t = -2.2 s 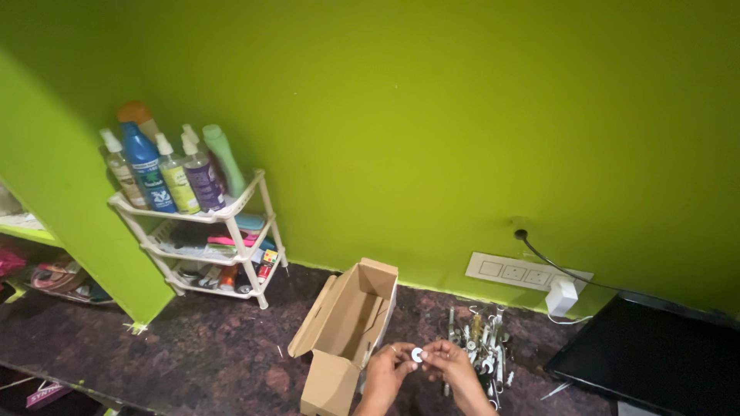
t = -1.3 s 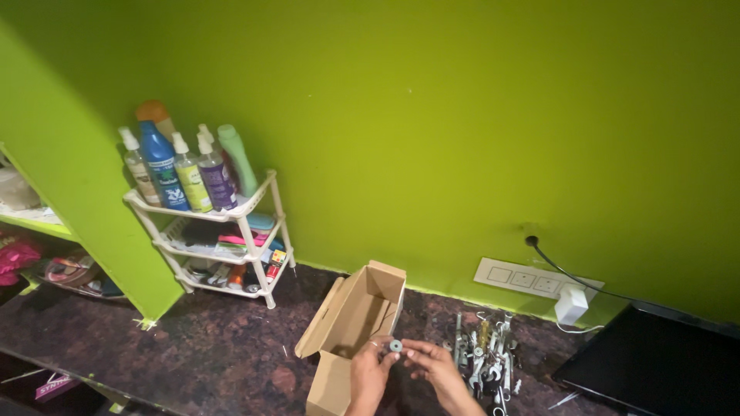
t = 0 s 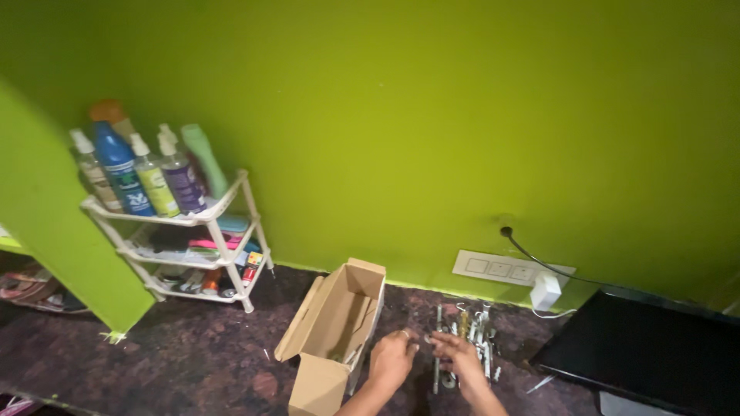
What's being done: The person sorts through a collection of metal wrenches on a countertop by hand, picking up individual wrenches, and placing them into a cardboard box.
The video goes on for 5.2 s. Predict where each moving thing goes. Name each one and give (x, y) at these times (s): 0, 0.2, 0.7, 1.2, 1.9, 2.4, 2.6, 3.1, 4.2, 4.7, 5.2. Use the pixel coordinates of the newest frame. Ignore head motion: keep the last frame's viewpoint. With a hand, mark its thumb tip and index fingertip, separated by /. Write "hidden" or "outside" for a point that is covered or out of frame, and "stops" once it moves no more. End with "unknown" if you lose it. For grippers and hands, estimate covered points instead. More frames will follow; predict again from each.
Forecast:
small metal bolt: hidden hidden hidden hidden hidden (475, 342) (461, 333) (447, 325) (366, 317) (361, 320) (366, 324)
left hand: (415, 346)/(413, 339) (429, 348)/(432, 344) (442, 346)/(446, 345) (450, 353)/(452, 351) (444, 347)/(448, 348) (453, 343)/(454, 341) (453, 334)/(452, 328) (446, 328)/(444, 322) (365, 315)/(362, 314) (359, 318)/(355, 319) (363, 323)/(356, 324)
right hand: (439, 345)/(434, 335) (469, 346)/(467, 338) (489, 348)/(494, 343) (481, 348)/(486, 343) (481, 349)/(483, 347) (475, 338)/(479, 335) (466, 333)/(467, 330) (447, 329)/(449, 325) (375, 326)/(370, 313) stops

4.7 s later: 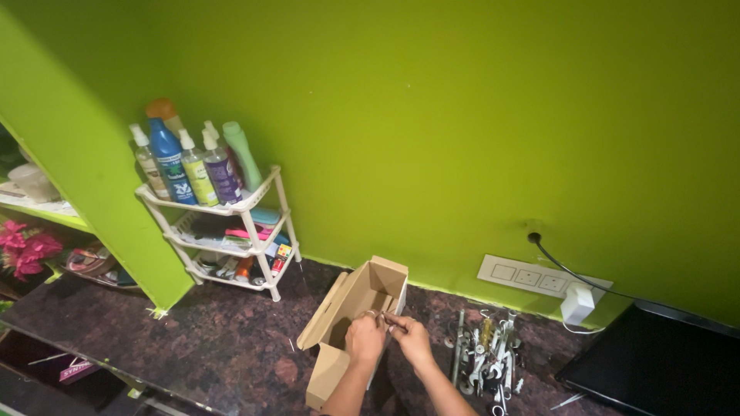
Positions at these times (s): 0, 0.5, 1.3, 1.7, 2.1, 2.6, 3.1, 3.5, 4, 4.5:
left hand: (381, 315)/(377, 316) (384, 320)/(377, 321) (441, 338)/(437, 338) (465, 363)/(465, 362) (479, 365)/(484, 353) (484, 356)/(491, 348) (481, 355)/(490, 349) (482, 354)/(489, 345) (493, 343)/(495, 341) (485, 343)/(488, 342)
right hand: (391, 330)/(386, 314) (393, 330)/(388, 316) (474, 346)/(470, 333) (515, 373)/(513, 366) (505, 374)/(503, 366) (505, 371)/(502, 363) (502, 368)/(496, 361) (502, 363)/(498, 354) (500, 351)/(497, 347) (492, 350)/(488, 343)

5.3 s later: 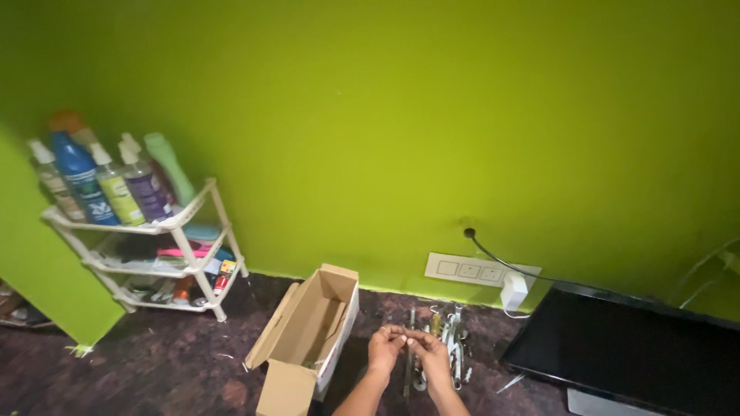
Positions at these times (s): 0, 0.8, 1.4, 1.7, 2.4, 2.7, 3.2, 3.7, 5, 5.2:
thin metal nail: (405, 336) (382, 335) hidden hidden outside (358, 407) (382, 391) (333, 346) hidden hidden
left hand: (405, 336)/(404, 330) (381, 333)/(386, 335) (377, 355)/(379, 369) (377, 356)/(377, 366) (360, 356)/(363, 357) (361, 363)/(365, 363) (358, 366)/(362, 368) (374, 364)/(372, 344) (396, 373)/(398, 373) (399, 368)/(400, 367)
right hand: (410, 340)/(406, 333) (386, 335)/(385, 330) (349, 337)/(348, 332) (350, 336)/(348, 331) (368, 384)/(367, 377) outside/(338, 413) (380, 393)/(386, 387) (333, 347)/(337, 343) (441, 359)/(449, 350) (439, 357)/(446, 352)

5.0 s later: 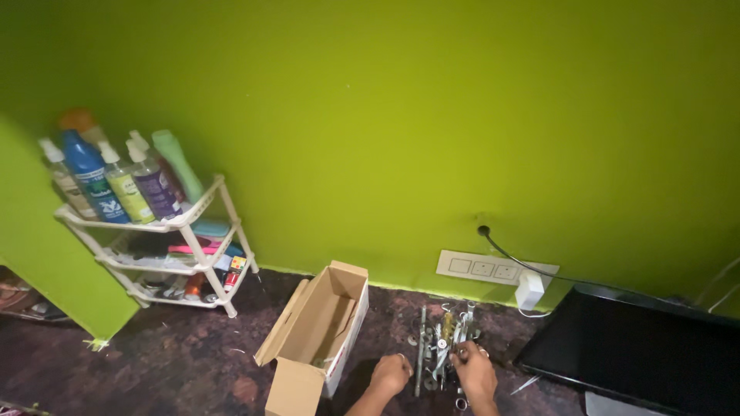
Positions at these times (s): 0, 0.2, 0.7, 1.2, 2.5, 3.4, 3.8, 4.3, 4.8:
small metal screw: hidden (452, 350) (434, 350) (427, 344) (412, 344) (403, 357) (344, 344) (317, 359) hidden
left hand: (406, 371)/(409, 371) (410, 365)/(410, 365) (434, 350)/(435, 349) (424, 345)/(427, 347) (408, 346)/(410, 351) (404, 355)/(407, 361) (397, 352)/(398, 348) (395, 370)/(391, 362) (414, 363)/(420, 367)
right hand: (452, 357)/(460, 348) (451, 355)/(458, 350) (440, 353)/(443, 341) (433, 353)/(433, 341) (419, 356)/(417, 344) (405, 365)/(406, 351) (345, 355)/(349, 343) (325, 371)/(328, 358) (406, 351)/(406, 345)

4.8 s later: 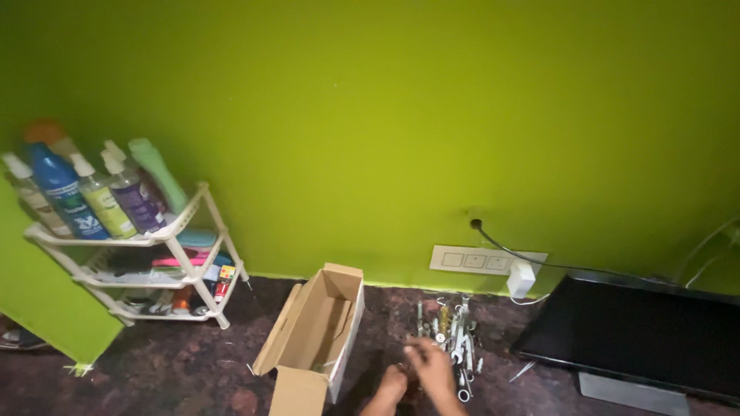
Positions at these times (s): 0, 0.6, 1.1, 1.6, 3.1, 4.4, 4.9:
shiny open-ended wrench: hidden (458, 342) (454, 344) (459, 342) (437, 332) stops
left hand: (416, 359)/(422, 363) (433, 363)/(437, 370) (424, 366)/(429, 370) (424, 369)/(428, 373) (435, 362)/(434, 358) (437, 366)/(429, 358) (430, 367)/(426, 364)
right hand: (409, 348)/(408, 342) (454, 350)/(461, 350) (448, 352)/(456, 351) (451, 353)/(459, 350) (439, 361)/(438, 359) (435, 356)/(430, 352) (434, 354)/(428, 348)

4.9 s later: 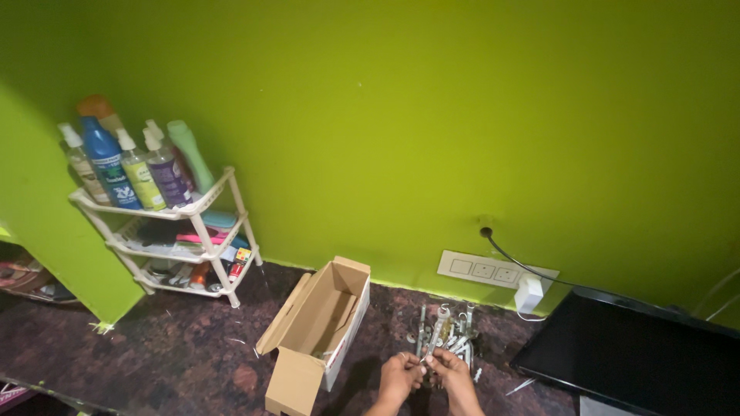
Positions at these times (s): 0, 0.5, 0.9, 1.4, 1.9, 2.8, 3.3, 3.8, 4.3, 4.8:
shiny open-ended wrench: (436, 334) (417, 331) (362, 328) (333, 341) (327, 357) stops
gray steel wrench: (459, 344) (459, 344) (459, 344) (459, 344) (459, 344) (459, 344) (451, 347) (448, 349) (439, 337) (441, 333)
left hand: (423, 368)/(420, 365) (412, 360)/(411, 359) (373, 347)/(380, 360) (353, 346)/(369, 350) (375, 350)/(386, 361) (411, 359)/(416, 370) (411, 359)/(416, 369) (409, 352)/(414, 361) (429, 359)/(433, 360) (432, 363)/(434, 357)
right hand: (428, 356)/(424, 349) (412, 356)/(412, 358) (366, 355)/(367, 356) (331, 348)/(333, 361) (349, 349)/(350, 360) (436, 358)/(449, 359) (433, 358)/(447, 362) (434, 353)/(433, 361) (439, 354)/(437, 360) (438, 361)/(438, 362)

